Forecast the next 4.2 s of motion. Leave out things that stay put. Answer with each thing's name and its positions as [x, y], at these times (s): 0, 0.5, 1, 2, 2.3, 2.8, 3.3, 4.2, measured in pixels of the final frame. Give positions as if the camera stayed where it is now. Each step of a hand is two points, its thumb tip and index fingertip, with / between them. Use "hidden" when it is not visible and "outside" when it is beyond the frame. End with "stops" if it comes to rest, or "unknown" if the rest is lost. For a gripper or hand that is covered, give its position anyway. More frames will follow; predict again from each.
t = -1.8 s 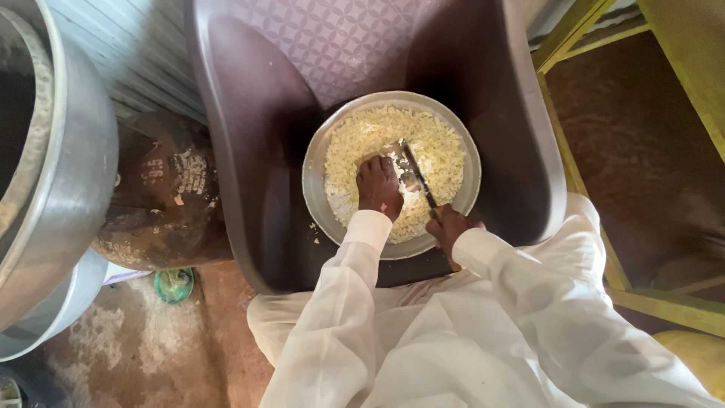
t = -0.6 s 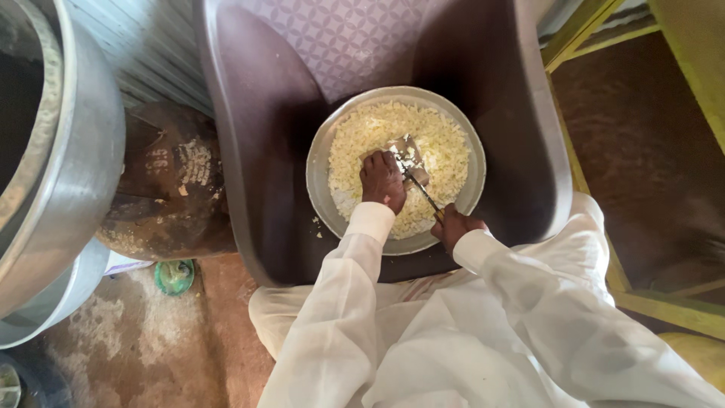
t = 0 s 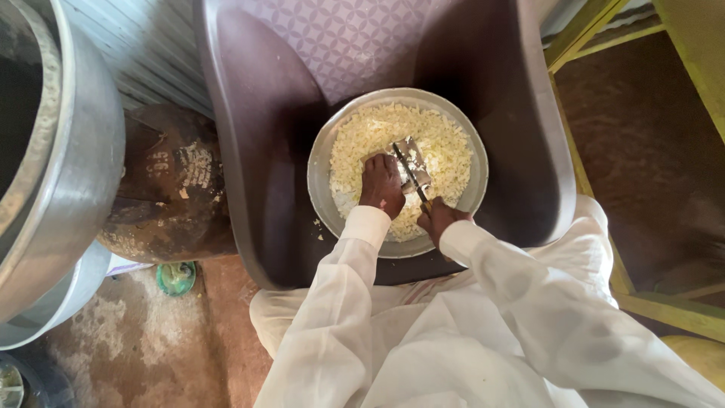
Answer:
knife with wooden handle: [423, 197] [429, 202] [425, 196] [428, 196] [423, 196] [420, 204] [425, 196] [411, 148]
left hand: [392, 185]/[392, 161] [393, 187]/[389, 159] [392, 189]/[395, 161] [391, 188]/[394, 158] [394, 183]/[391, 157] [399, 184]/[391, 152] [388, 183]/[390, 150] [398, 180]/[395, 146]
right hand: [420, 217]/[434, 215] [435, 222]/[443, 226] [423, 217]/[439, 213] [423, 218]/[428, 217] [418, 216]/[427, 218] [415, 223]/[427, 226] [418, 215]/[425, 217] [403, 175]/[412, 160]

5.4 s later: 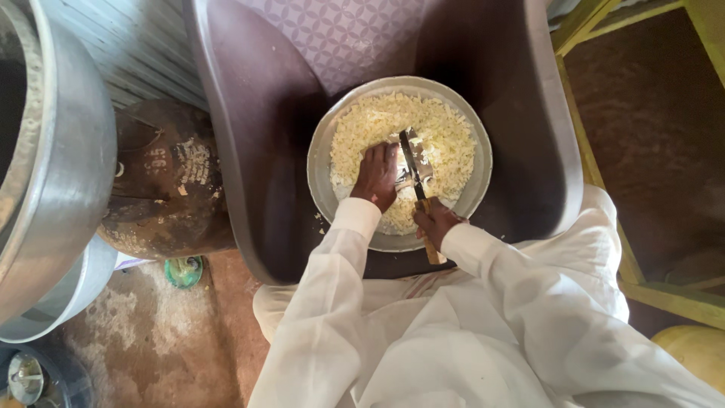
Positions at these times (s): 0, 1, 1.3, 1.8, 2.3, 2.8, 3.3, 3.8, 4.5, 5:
knife with wooden handle: [420, 195] [418, 193] [416, 192] [415, 187] [432, 205] [419, 191] [429, 196] [447, 206] [428, 193] [418, 192]
right hand: [414, 213]/[422, 214] [411, 212]/[421, 215] [409, 213]/[421, 215] [416, 203]/[417, 211] [431, 226]/[444, 220] [415, 208]/[429, 205] [439, 204]/[435, 217] [446, 227]/[455, 223] [423, 213]/[434, 214] [413, 218]/[429, 211]

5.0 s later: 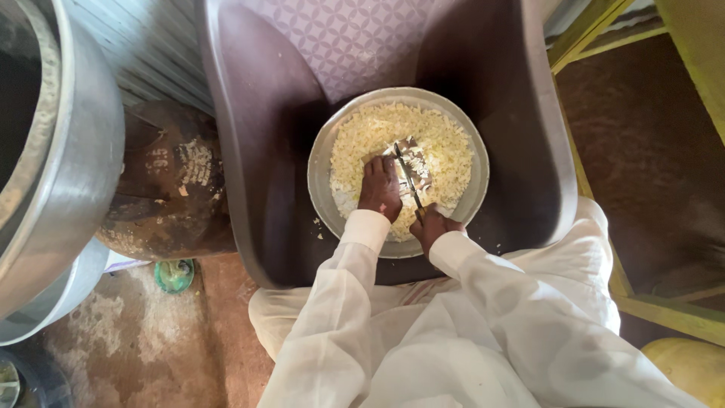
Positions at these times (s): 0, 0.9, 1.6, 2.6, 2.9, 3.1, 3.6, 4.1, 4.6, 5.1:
right hand: [411, 225]/[426, 218] [419, 229]/[431, 228] [420, 228]/[437, 216] [412, 226]/[432, 214] [409, 217]/[430, 205] [421, 231]/[437, 219] [415, 232]/[430, 228] [409, 227]/[428, 214] [406, 218]/[428, 203] [426, 231]/[441, 228]

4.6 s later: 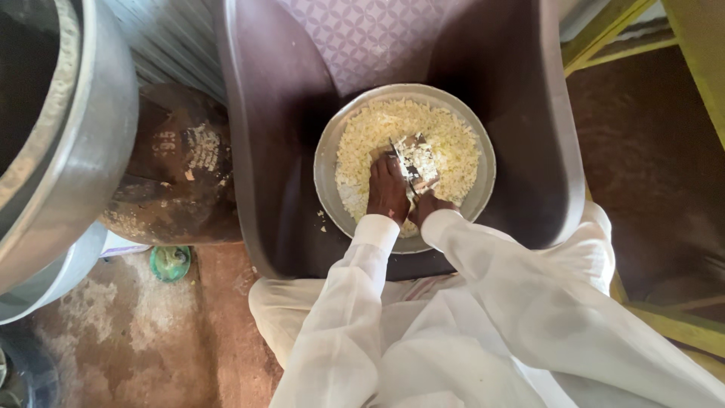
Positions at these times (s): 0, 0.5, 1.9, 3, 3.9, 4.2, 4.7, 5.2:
knife with wooden handle: [411, 190] [435, 205] [425, 196] [425, 198] [427, 197] [438, 203] [422, 200] [424, 198]
right hand: [412, 214]/[434, 200] [433, 227]/[447, 225] [419, 217]/[432, 220] [422, 218]/[433, 220] [425, 218]/[442, 207] [436, 225]/[446, 225] [416, 221]/[433, 216] [419, 214]/[435, 206]

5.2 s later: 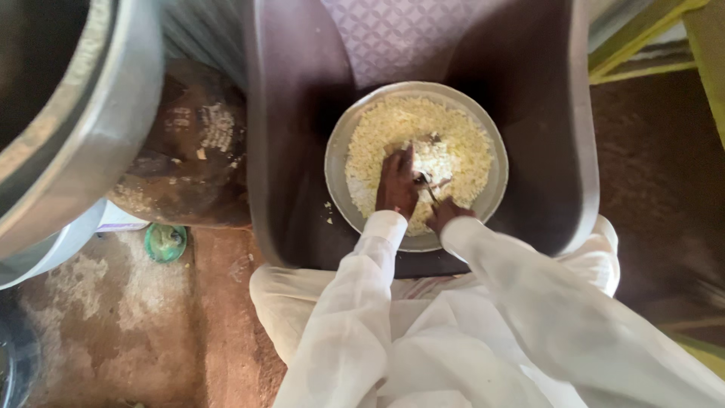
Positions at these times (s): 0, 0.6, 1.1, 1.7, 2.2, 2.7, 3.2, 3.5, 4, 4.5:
knife with wooden handle: [433, 197] [434, 200] [433, 197] [433, 196] [426, 185] [444, 203] [438, 206] [451, 213] [455, 209] [437, 193]
right hand: [427, 212]/[443, 206] [429, 220]/[442, 220] [439, 208]/[435, 225] [425, 220]/[441, 215] [427, 211]/[429, 207] [441, 224]/[457, 219] [433, 219]/[444, 219] [450, 234]/[459, 234] [450, 230]/[457, 230] [431, 210]/[441, 210]

